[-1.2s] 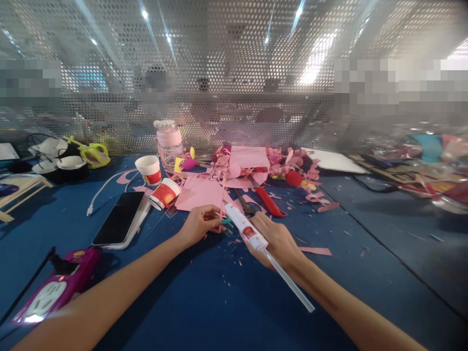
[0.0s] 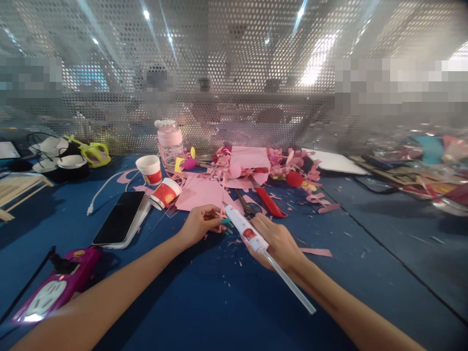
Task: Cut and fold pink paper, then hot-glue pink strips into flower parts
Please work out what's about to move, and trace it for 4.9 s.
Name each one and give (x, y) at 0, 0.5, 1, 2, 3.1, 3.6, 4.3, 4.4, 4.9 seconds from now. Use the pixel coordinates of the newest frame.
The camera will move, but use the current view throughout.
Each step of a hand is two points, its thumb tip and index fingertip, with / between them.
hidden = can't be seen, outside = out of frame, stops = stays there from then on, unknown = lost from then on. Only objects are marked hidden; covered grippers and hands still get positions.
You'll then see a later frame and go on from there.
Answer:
white hot glue gun: (249, 234) (248, 234) (276, 205) (294, 217) stops
thin pink paper strip: (222, 207) (221, 206) (221, 205) (231, 209) stops
left hand: (227, 219)/(224, 216) (226, 218)/(223, 216) (228, 218)/(225, 215) (231, 230)/(231, 228) stops
right hand: (247, 238)/(250, 234) (247, 240)/(249, 235) (280, 217)/(283, 210) (243, 206)/(248, 211) (240, 210)/(244, 216) (242, 206)/(245, 209) stops

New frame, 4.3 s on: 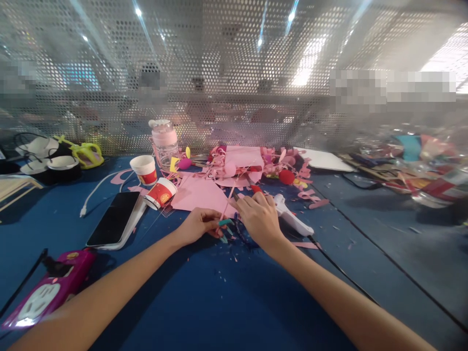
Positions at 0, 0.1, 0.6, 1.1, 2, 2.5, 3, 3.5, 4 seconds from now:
right hand: (234, 203)/(239, 206) (233, 205)/(239, 207) (236, 203)/(240, 206) (235, 206)/(239, 210) (234, 205)/(239, 211) (239, 199)/(245, 206) (236, 204)/(240, 210) (232, 209)/(238, 216) (231, 210)/(236, 217)

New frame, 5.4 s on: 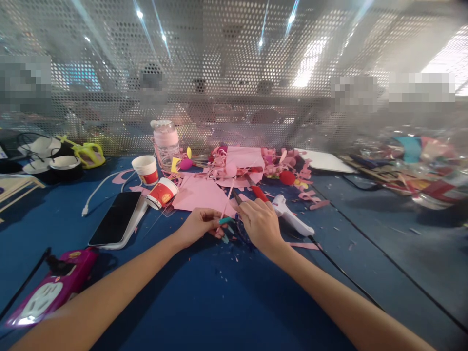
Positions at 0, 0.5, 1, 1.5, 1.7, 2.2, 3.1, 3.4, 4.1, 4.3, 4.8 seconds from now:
white hot glue gun: (286, 213) (286, 213) (283, 210) (281, 208) (281, 206) (272, 193) (262, 211) (259, 211) stops
thin pink paper strip: (227, 202) (224, 198) (220, 195) (212, 187) (206, 186) (214, 187) (218, 194) stops
left hand: (226, 222)/(227, 222) (223, 214)/(223, 211) (218, 208)/(215, 205) (215, 205)/(211, 202) (214, 205)/(211, 202) (216, 206)/(214, 203) (222, 213)/(220, 212) stops
right hand: (237, 207)/(240, 214) (245, 208)/(249, 223) (269, 197)/(274, 195) (291, 222)/(292, 210) (285, 214)/(293, 205) (268, 196)/(269, 190) (248, 216)/(249, 214) (247, 217)/(249, 217) (247, 219)/(251, 220) stops

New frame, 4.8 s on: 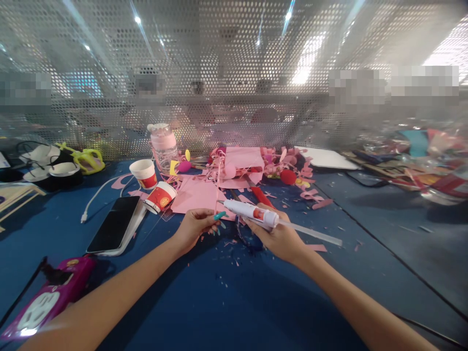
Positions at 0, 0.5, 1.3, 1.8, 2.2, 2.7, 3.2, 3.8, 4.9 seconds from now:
white hot glue gun: (256, 214) (256, 215) (279, 194) (286, 213) stops
thin pink paper strip: (217, 196) (217, 196) (216, 195) (226, 200) (234, 204) stops
left hand: (221, 216)/(220, 216) (220, 217)/(219, 216) (222, 216)/(220, 217) (226, 222)/(223, 225) (228, 228)/(227, 231) stops
right hand: (248, 220)/(251, 221) (247, 220)/(253, 224) (282, 203)/(289, 196) (270, 206)/(276, 201) (242, 213)/(246, 222) (236, 217)/(243, 224) stops

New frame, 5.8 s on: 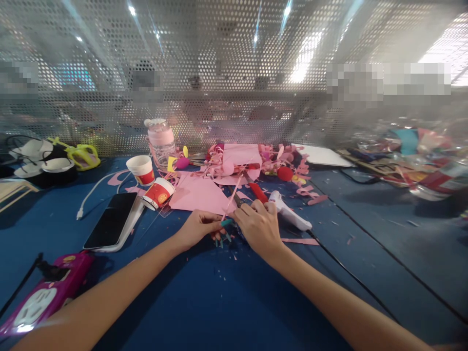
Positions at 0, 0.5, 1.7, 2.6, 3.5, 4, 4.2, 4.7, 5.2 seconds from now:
thin pink paper strip: (233, 198) (233, 198) (234, 200) (234, 199) (197, 193) (204, 193) (205, 193) (209, 193) (209, 193)
left hand: (226, 224)/(226, 229) (227, 225)/(227, 228) (227, 227)/(228, 228) (226, 227)/(227, 226) (214, 213)/(208, 215) (218, 215)/(214, 218) (218, 215)/(215, 218) (220, 216)/(220, 215) (220, 216)/(220, 215)
right hand: (233, 211)/(239, 217) (233, 211)/(240, 218) (239, 206)/(246, 214) (232, 215)/(241, 223) (228, 223)/(225, 221) (224, 226)/(216, 222) stops

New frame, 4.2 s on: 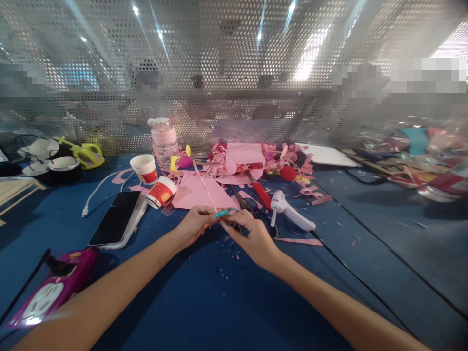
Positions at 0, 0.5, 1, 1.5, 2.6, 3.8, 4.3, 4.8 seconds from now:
white hot glue gun: (287, 210) (287, 210) (287, 210) (287, 210) (287, 210) (287, 208) (284, 198) hidden
thin pink paper strip: (208, 192) (212, 192) (212, 192) (212, 190) (214, 204) (212, 198) stops
left hand: (221, 214)/(217, 217) (222, 215)/(223, 214) (223, 215)/(223, 214) (223, 215)/(224, 209) (202, 188)/(201, 188) (197, 189)/(196, 188) (195, 188)/(195, 187) (191, 189)/(190, 186)
right hand: (225, 225)/(218, 222) (227, 224)/(219, 221) (227, 224)/(220, 221) (229, 224)/(222, 221) (233, 224)/(224, 219) (288, 214)/(301, 197) (279, 201)/(286, 200) unknown

